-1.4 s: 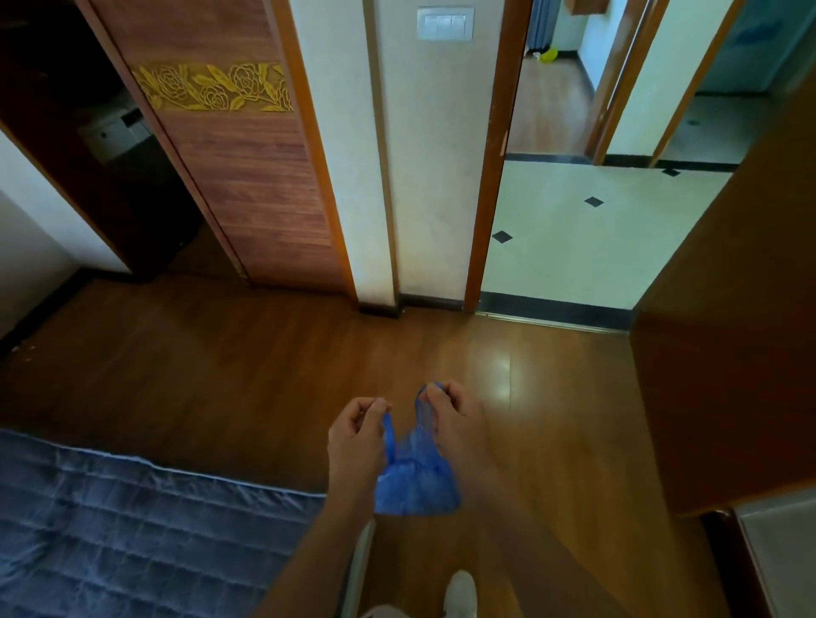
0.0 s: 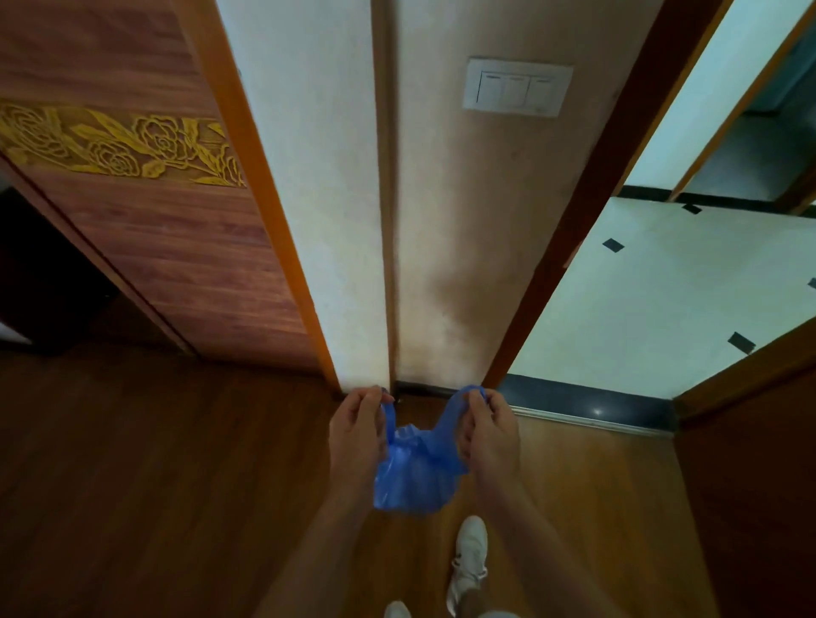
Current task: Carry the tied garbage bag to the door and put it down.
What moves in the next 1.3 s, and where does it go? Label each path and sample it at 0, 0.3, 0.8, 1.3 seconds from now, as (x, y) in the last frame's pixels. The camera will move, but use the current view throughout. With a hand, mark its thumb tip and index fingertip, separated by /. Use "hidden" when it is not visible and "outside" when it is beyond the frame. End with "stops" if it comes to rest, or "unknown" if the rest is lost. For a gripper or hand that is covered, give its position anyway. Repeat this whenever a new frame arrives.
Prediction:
blue plastic garbage bag: (418, 468) (434, 409) (469, 346) (453, 365)
left hand: (374, 393)/(391, 399) (395, 348)/(408, 351) (425, 322)/(433, 325) (427, 348)/(430, 348)
right hand: (474, 393)/(458, 399) (479, 341)/(471, 347) (497, 311)/(493, 315) (473, 340)/(470, 346)

